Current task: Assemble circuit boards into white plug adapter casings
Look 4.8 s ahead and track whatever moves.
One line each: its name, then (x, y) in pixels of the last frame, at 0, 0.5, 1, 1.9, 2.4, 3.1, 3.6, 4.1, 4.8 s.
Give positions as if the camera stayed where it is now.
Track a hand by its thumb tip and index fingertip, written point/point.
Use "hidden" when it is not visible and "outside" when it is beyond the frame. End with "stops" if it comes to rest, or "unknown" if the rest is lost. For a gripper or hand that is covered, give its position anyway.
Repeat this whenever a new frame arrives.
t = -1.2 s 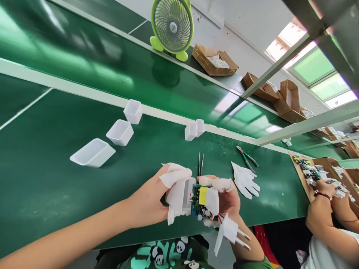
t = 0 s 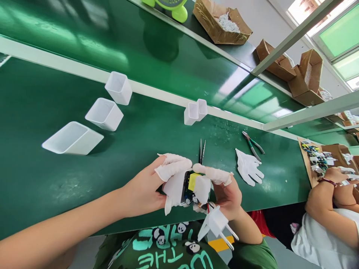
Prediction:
white adapter casing: (176, 188) (176, 187) (176, 186) (185, 196) (189, 174) (175, 180) (168, 181) (204, 187) (240, 193)
circuit board with white plug: (197, 189) (196, 185) (193, 183) (193, 202) (190, 172) (175, 178) (167, 178) (205, 183) (243, 189)
left hand: (175, 186)/(190, 166) (178, 189)/(191, 166) (178, 186)/(190, 164) (181, 208)/(194, 155) (168, 167)/(176, 166) (172, 166)/(182, 169) (170, 157)/(184, 142) (167, 152)/(174, 150) (166, 165)/(176, 162)
right hand: (192, 220)/(208, 173) (190, 221)/(203, 171) (192, 210)/(205, 169) (192, 201)/(187, 186) (186, 176)/(184, 163) (178, 178)/(181, 168) (175, 179)/(173, 173) unknown

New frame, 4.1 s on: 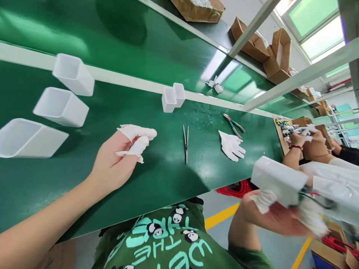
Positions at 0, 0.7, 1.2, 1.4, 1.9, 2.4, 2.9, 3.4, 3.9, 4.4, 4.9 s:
white adapter casing: (185, 164) (220, 165) (215, 163) (206, 178) (172, 185) (215, 89) (203, 62) stops
circuit board with white plug: (184, 159) (221, 160) (216, 155) (223, 156) hidden (222, 77) (203, 44) stops
white adapter casing: (61, 107) (61, 107) (61, 107) (61, 107) (61, 107) (61, 107) (61, 107) (66, 98) (127, 128) (130, 125) (147, 125)
left hand: (146, 139)/(153, 137) (149, 154)/(159, 150) (155, 160)/(169, 147) (168, 182)/(178, 156) (165, 188)/(172, 155) (156, 145)/(154, 117) (128, 124)/(126, 104) (75, 113)/(88, 102) (129, 132)/(136, 127) (131, 123)/(130, 105) (158, 143)/(138, 102)

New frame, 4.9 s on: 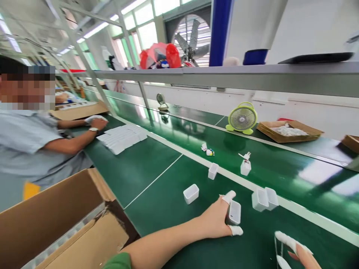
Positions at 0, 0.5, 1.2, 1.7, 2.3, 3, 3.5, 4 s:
white adapter casing: (234, 213) (235, 217) (239, 237) (244, 242) (245, 247) (243, 248) (241, 248) (242, 256)
circuit board with white plug: outside outside outside (337, 249) (296, 250) (292, 247) (333, 248) (282, 264)
metal tweezers: (279, 252) (279, 252) (279, 252) (279, 252) (279, 252) outside (273, 263) (273, 263)
left hand: (241, 237)/(233, 193) (239, 239)/(236, 199) (237, 242)/(245, 216) (244, 252)/(251, 221) (245, 265)/(246, 235) (233, 257)/(247, 232) (242, 267)/(244, 212) outside/(248, 237)

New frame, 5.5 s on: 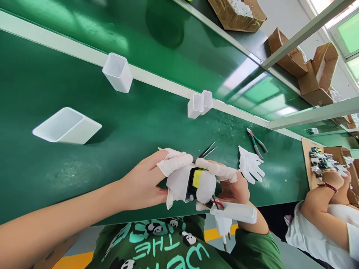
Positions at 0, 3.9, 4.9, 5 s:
white adapter casing: (181, 184) (180, 184) (279, 223) (289, 227)
circuit board with white plug: hidden (184, 180) (312, 249) (327, 257)
left hand: (182, 181)/(197, 159) (185, 169)/(186, 165) (175, 163)/(180, 165) (178, 166)/(181, 168)

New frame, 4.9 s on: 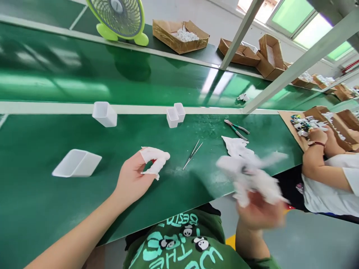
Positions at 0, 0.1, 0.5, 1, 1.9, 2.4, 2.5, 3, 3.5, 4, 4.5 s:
white adapter casing: (261, 179) (270, 179) (215, 166) (203, 175) (190, 179) (215, 159) (211, 165) (222, 131) (222, 130) stops
circuit board with white plug: (284, 186) (298, 188) (214, 159) (212, 156) (182, 161) (209, 145) (201, 149) (225, 121) stops
white adapter casing: (172, 117) (172, 117) (172, 117) (172, 117) (172, 117) (172, 117) (172, 117) (172, 117) (173, 115) (176, 147) (175, 152)
circuit board with white plug: (242, 98) (242, 98) (242, 98) (242, 98) (242, 98) (242, 98) (242, 98) (242, 98) (186, 84) (209, 101) (203, 133)
left hand: (163, 160)/(167, 161) (166, 162)/(168, 163) (170, 164)/(170, 168) (179, 182)/(185, 160) (183, 196)/(187, 166) (176, 179)/(182, 160) (175, 178)/(182, 160) (172, 170)/(179, 150) (180, 126)/(170, 107) (179, 154)/(168, 134) (177, 160)/(169, 140)

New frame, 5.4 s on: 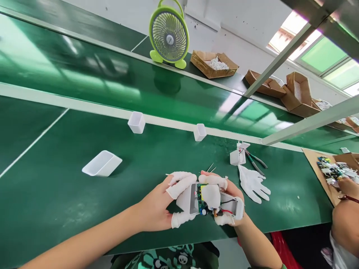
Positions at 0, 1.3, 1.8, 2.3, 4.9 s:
circuit board with white plug: (209, 199) (200, 196) (199, 196) (197, 197) hidden
left hand: (192, 208)/(197, 176) (189, 210)/(195, 176) (188, 209)/(195, 176) (191, 213)/(196, 176) (181, 191)/(189, 187)
right hand: (221, 232)/(207, 177) (209, 227)/(205, 182) unknown

